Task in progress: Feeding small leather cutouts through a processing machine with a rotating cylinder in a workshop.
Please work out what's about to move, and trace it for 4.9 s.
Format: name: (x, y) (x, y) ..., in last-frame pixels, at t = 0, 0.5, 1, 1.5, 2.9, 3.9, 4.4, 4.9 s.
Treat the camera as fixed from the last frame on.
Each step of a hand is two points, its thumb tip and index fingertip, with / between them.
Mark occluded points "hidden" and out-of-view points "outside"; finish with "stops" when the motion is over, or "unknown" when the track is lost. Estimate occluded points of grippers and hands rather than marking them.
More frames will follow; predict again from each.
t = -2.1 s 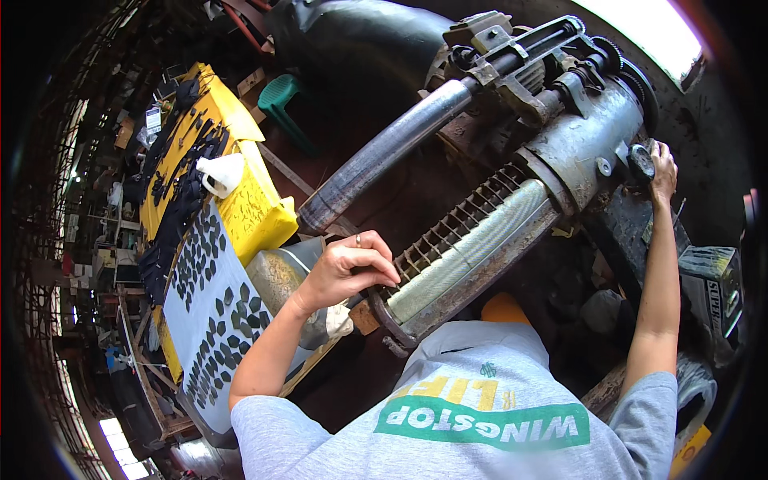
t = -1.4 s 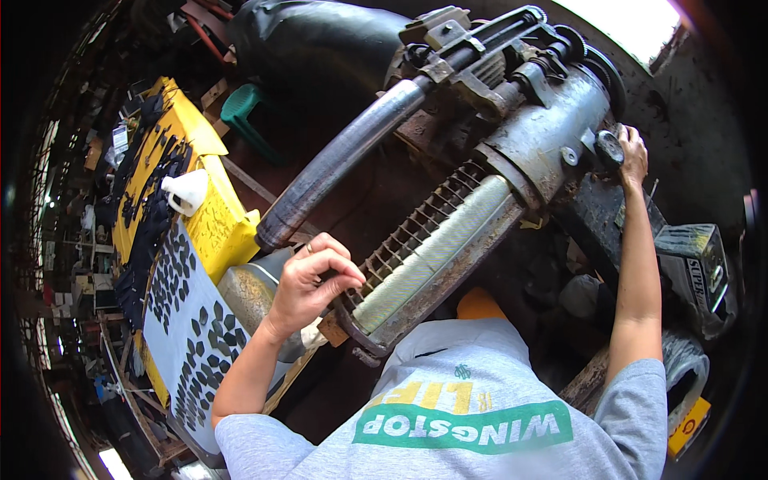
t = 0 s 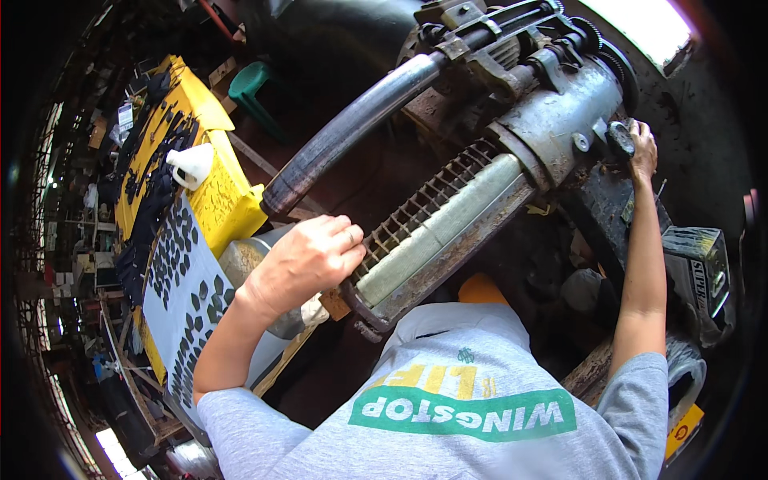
left hand: (345, 263)/(358, 249) (339, 268)/(345, 260) (343, 267)/(343, 262) (340, 266)/(349, 256) (360, 266)/(354, 260) (365, 268)/(359, 264) (356, 266)/(360, 261) (353, 265)/(346, 260)

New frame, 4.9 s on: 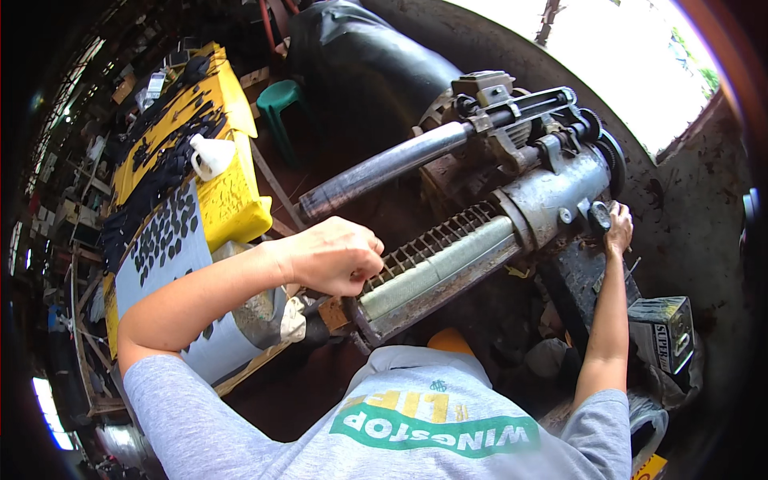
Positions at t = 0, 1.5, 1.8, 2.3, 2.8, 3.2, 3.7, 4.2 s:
left hand: (358, 281)/(353, 275) (362, 283)/(361, 282) (359, 283)/(358, 281) (373, 282)/(371, 277) (373, 283)/(378, 275) (371, 277)/(384, 266) (381, 282)/(386, 276) (384, 279)/(389, 270)
right hand: (614, 204)/(617, 205) (624, 198)/(626, 191) (452, 266)/(449, 258) (388, 289)/(387, 279) (392, 289)/(393, 290) (389, 292)/(388, 291) (464, 270)/(458, 285) (528, 292)/(529, 282)

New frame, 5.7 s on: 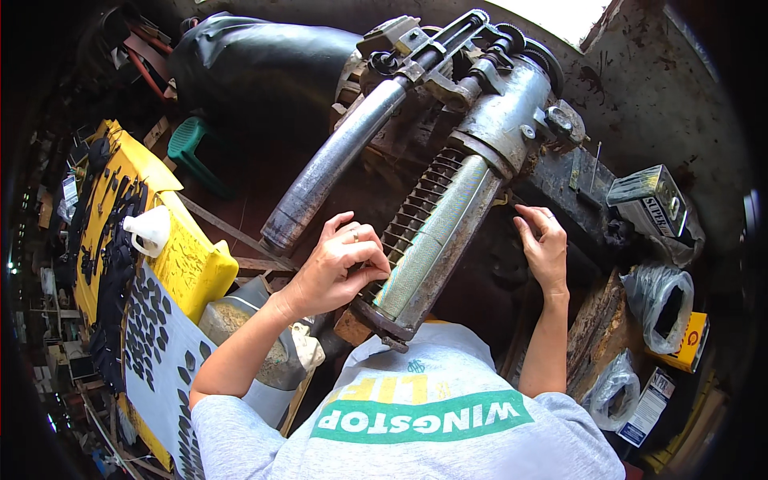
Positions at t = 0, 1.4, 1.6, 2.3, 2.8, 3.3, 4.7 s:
left hand: (382, 276)/(382, 273) (385, 262)/(379, 264) (378, 260)/(374, 257) (375, 271)/(380, 248) (393, 266)/(387, 236) (379, 257)/(376, 243) (379, 260)/(370, 242)
right hand: (520, 220)/(522, 208) (394, 276)/(396, 267) (391, 272)/(393, 266) (394, 267)/(394, 267) (395, 253)/(393, 250) (417, 262)/(415, 256) (392, 267)/(389, 267)

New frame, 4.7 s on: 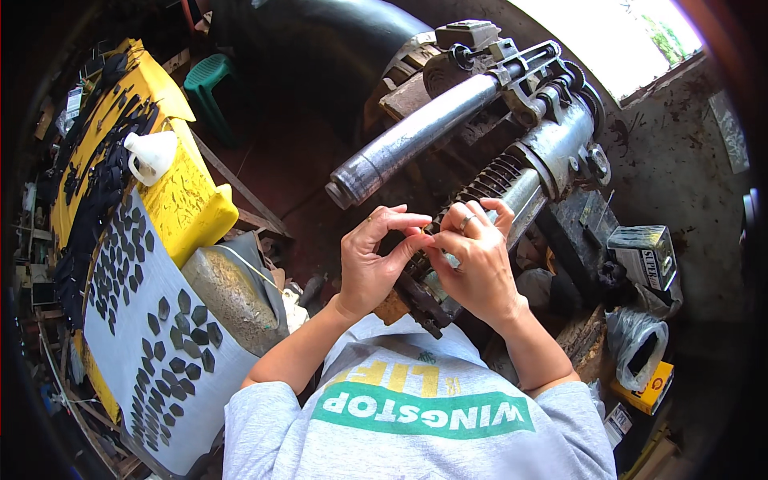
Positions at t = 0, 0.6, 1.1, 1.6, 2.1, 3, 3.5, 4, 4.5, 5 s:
thin yellowish strand of dried glue: (428, 229) (437, 228) (444, 230) (480, 222) hidden hidden hidden hidden hidden hidden
left hand: (428, 240)/(427, 220) (423, 245)/(424, 223) (421, 238)/(441, 227) (439, 261)/(457, 234) (411, 255)/(414, 230) (434, 257)/(462, 248) (390, 235)/(396, 224) (389, 225)/(389, 228) (415, 263)/(406, 246) (417, 263)/(411, 248)
right hand: (437, 250)/(436, 249) (449, 232)/(452, 231) (445, 238)/(449, 225) (505, 215)/(509, 215) (568, 232)/(579, 232) (476, 242)/(477, 236) (583, 227)/(569, 218) (572, 228)/(560, 224) (559, 229)/(553, 222) (551, 228)/(547, 220)

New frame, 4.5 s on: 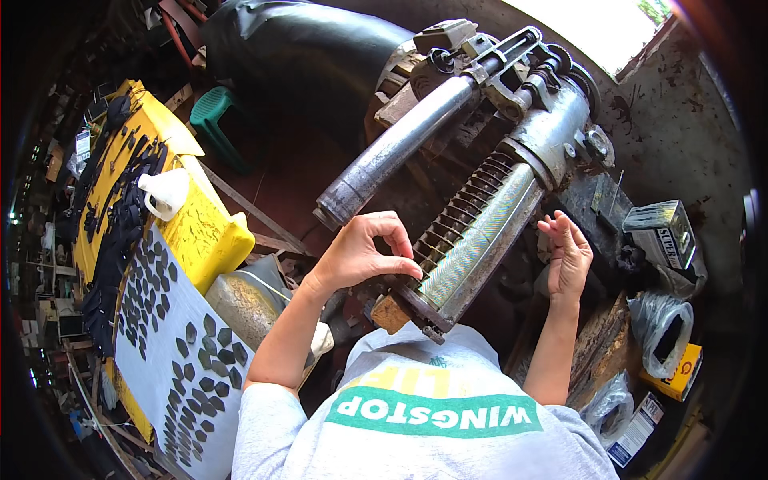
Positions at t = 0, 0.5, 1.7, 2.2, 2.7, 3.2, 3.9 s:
left hand: (416, 273)/(405, 257) (417, 273)/(410, 259) (411, 267)/(417, 260) (402, 272)/(420, 261) (402, 270)/(416, 258) (411, 266)/(409, 258) (405, 270)/(406, 262)
right hand: (564, 221)/(558, 214) (555, 221)/(551, 213) (553, 222)/(549, 219) (533, 222)/(531, 223) stops

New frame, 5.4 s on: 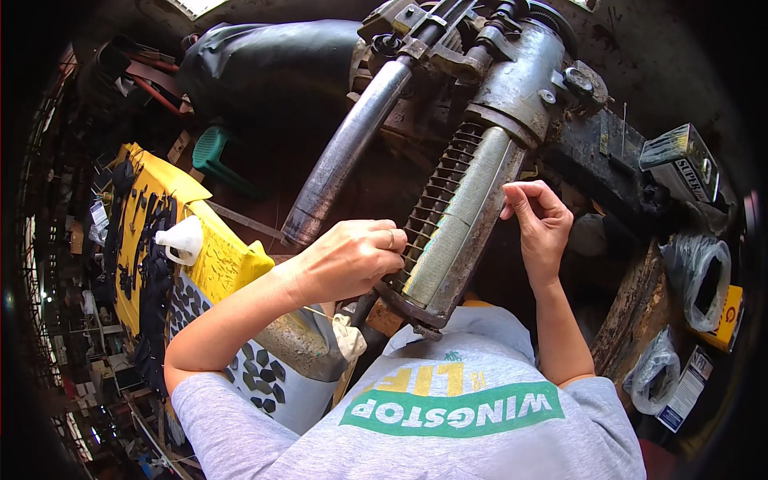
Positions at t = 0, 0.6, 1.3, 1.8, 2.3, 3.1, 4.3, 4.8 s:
left hand: (382, 272)/(396, 268) (396, 272)/(400, 266) (393, 274)/(399, 267) (398, 276)/(402, 264) (383, 277)/(400, 265) stops

